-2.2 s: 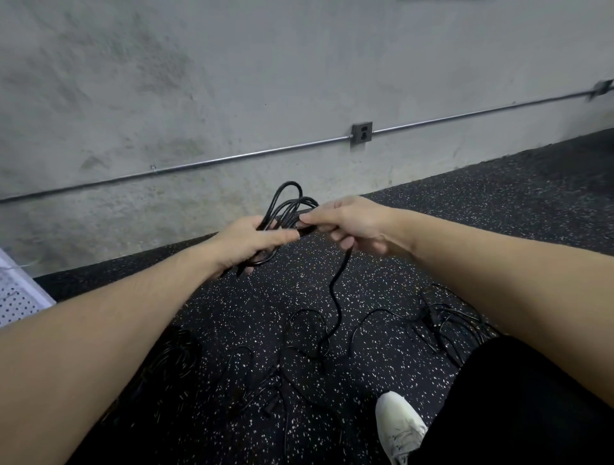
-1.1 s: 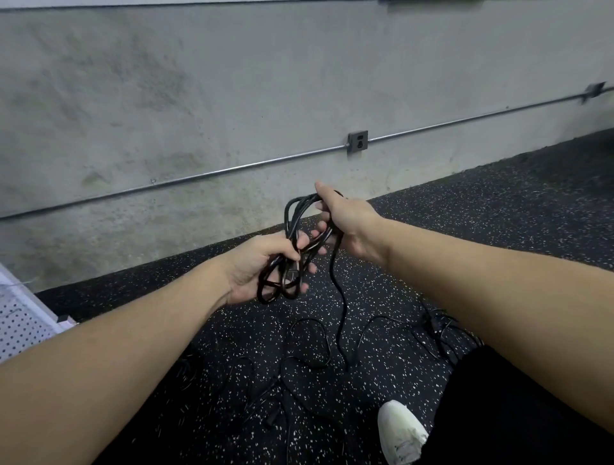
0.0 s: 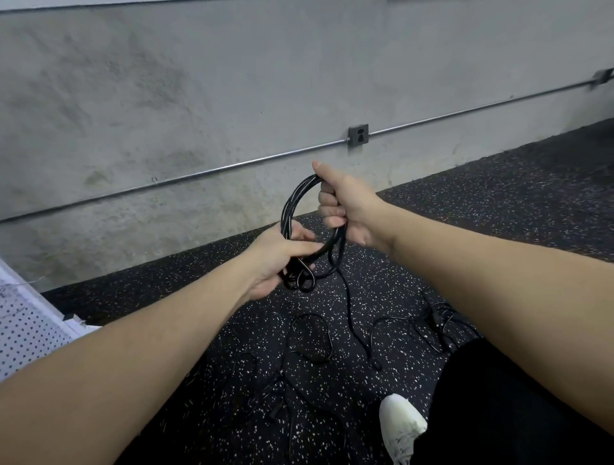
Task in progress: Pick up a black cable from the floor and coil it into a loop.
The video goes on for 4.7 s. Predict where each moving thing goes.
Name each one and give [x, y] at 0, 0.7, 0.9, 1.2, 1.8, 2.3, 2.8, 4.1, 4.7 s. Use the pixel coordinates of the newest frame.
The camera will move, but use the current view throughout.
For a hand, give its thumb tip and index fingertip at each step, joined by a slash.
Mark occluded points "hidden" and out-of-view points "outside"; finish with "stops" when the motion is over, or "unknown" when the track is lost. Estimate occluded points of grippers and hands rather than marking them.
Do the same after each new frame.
black power cable: [309, 235] [312, 239] [308, 240] [264, 211] [278, 224] [285, 233] [294, 232] [245, 220] [218, 213]
left hand: [322, 250]/[298, 239] [326, 275]/[361, 238] [321, 268]/[347, 234] [281, 232]/[291, 193] [301, 229]/[305, 230] [297, 261]/[305, 233] [308, 253]/[325, 232] [264, 236]/[269, 216] [234, 218]/[241, 212]
right hand: [313, 165]/[336, 187] [322, 163]/[333, 191] [320, 160]/[315, 195] [292, 252]/[297, 289] [295, 216]/[307, 232] [299, 232]/[309, 236] [306, 190]/[310, 193] [268, 204]/[252, 260] [259, 256]/[260, 265]

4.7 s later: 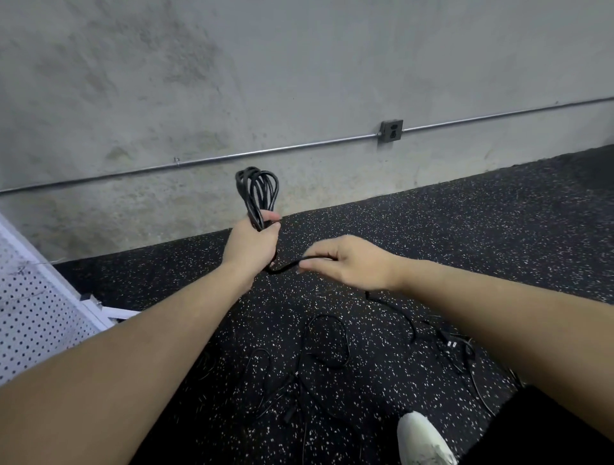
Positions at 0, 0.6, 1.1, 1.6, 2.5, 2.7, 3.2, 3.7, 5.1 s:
black power cable: [261, 213] [300, 226] [292, 244] [304, 240] [286, 219] [268, 213] [266, 212] [335, 238] [337, 244]
left hand: [275, 219]/[283, 213] [327, 229]/[321, 249] [289, 267]/[301, 266] [302, 281]/[312, 269] [293, 239]/[297, 221] [280, 230]/[283, 215] [276, 229]/[287, 223] [353, 212]/[356, 257] [346, 281]/[355, 275]
right hand: [304, 266]/[302, 275] [289, 230]/[324, 234] [312, 232]/[310, 239] [309, 209]/[321, 197] [315, 246]/[309, 304] [323, 298]/[350, 319] [349, 262]/[351, 271] [347, 211]/[372, 224] [367, 176]/[362, 203]

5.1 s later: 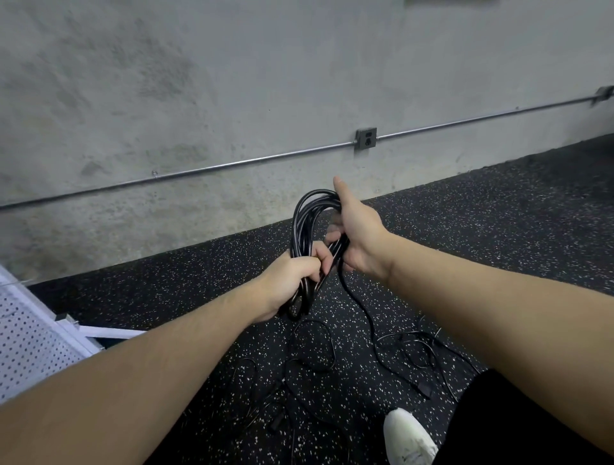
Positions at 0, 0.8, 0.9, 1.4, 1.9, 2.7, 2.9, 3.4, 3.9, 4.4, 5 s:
black power cable: [309, 247] [274, 219] [267, 217] [266, 222] [306, 246] [312, 252] [316, 251] [278, 222] [249, 217] [282, 227] [307, 240]
left hand: [317, 281]/[326, 276] [286, 241]/[296, 230] [282, 237]/[291, 227] [287, 222]/[288, 234] [321, 264]/[312, 268] [320, 278]/[323, 277] [325, 276]/[329, 272] [291, 236]/[293, 228] [272, 229]/[282, 215] [300, 229]/[304, 238] [318, 255]/[323, 267]
right hand: [335, 182]/[332, 207] [316, 299]/[336, 310] [321, 305]/[336, 313] [331, 274]/[327, 285] [320, 229]/[340, 239] [319, 195]/[325, 196] [324, 187]/[329, 196] [321, 288]/[316, 315] [326, 272]/[338, 288] [314, 231]/[309, 246] [327, 210]/[317, 219]

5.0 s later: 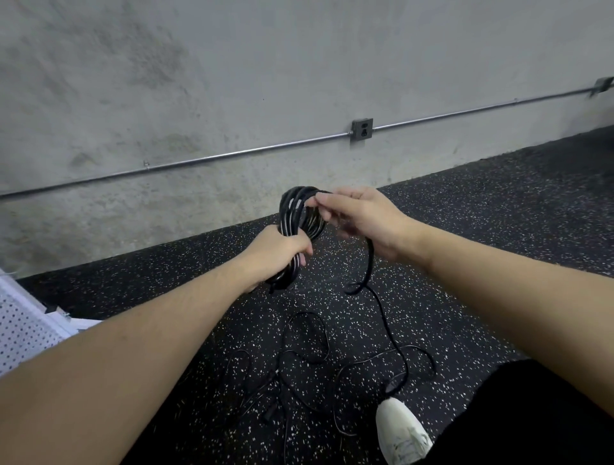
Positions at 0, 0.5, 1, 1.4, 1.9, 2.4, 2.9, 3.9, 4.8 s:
black power cable: [297, 230] [314, 245] [297, 220] [269, 210] [264, 210] [299, 240] [294, 251] [310, 221] [323, 228]
left hand: [308, 245]/[314, 257] [328, 267]/[334, 269] [315, 230]/[321, 228] [287, 219]/[304, 212] [284, 222]/[302, 217] [337, 236]/[326, 265] [299, 274]/[301, 280] [317, 228]/[317, 237] [324, 257]/[329, 250]
right hand: [317, 199]/[307, 207] [312, 188]/[342, 172] [330, 225]/[329, 240] [306, 273]/[307, 285] [307, 281]/[333, 281] [304, 239]/[337, 236] [315, 213]/[352, 233] [323, 164]/[329, 198] [339, 154]/[353, 178]

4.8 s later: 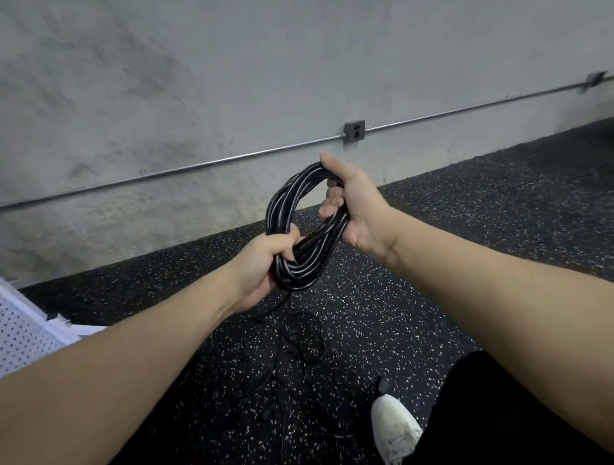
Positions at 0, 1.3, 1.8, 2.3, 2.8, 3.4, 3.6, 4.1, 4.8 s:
black power cable: [305, 230] [245, 198] [282, 224] [301, 248] [302, 247] [341, 294] [332, 249] [278, 232] [326, 271]
left hand: [305, 258]/[311, 251] [255, 225]/[268, 199] [286, 238]/[297, 247] [322, 263]/[317, 271] [307, 266]/[309, 257] [328, 322]/[328, 312] [331, 280]/[330, 266] [281, 216]/[260, 212] [322, 257]/[315, 269]
right hand: [319, 158]/[333, 181] [309, 265]/[317, 281] [310, 230]/[315, 240] [300, 205]/[330, 215] [320, 192]/[331, 204] [317, 206]/[321, 211] [342, 239]/[339, 243] [308, 263]/[313, 268] [323, 250]/[320, 252]

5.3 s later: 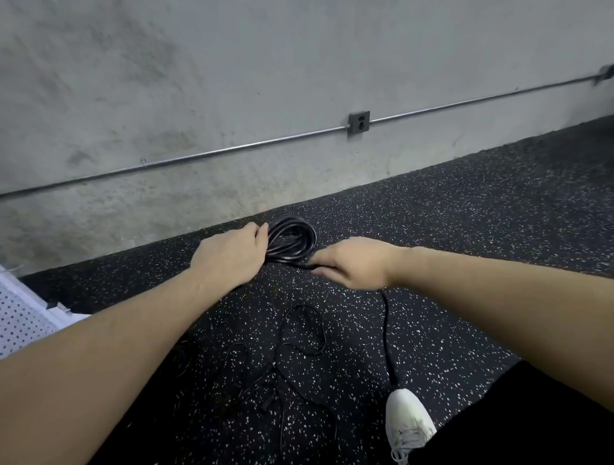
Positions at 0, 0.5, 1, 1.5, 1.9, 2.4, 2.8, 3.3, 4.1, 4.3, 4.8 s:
black power cable: [283, 243] [326, 283] [304, 223] [301, 259] [332, 272] [302, 237] [278, 242] [275, 252] [286, 247] [286, 244] [268, 247]
left hand: [265, 223]/[254, 242] [313, 264]/[283, 272] [285, 210]/[298, 204] [285, 233]/[285, 234] [313, 255]/[299, 265] [304, 231]/[281, 199] [285, 239]/[265, 239] [281, 242]/[280, 248] [296, 250]/[290, 233] [296, 242]/[290, 230] [286, 239]/[277, 226]
right hand: [313, 272]/[310, 273] [302, 252]/[309, 246] [334, 239]/[338, 267] [311, 252]/[308, 250] [314, 235]/[313, 234] [310, 275]/[308, 279] [305, 246]/[300, 237] [297, 222]/[285, 213] [299, 224]/[310, 222] [298, 220]/[314, 206] [291, 227]/[271, 229]

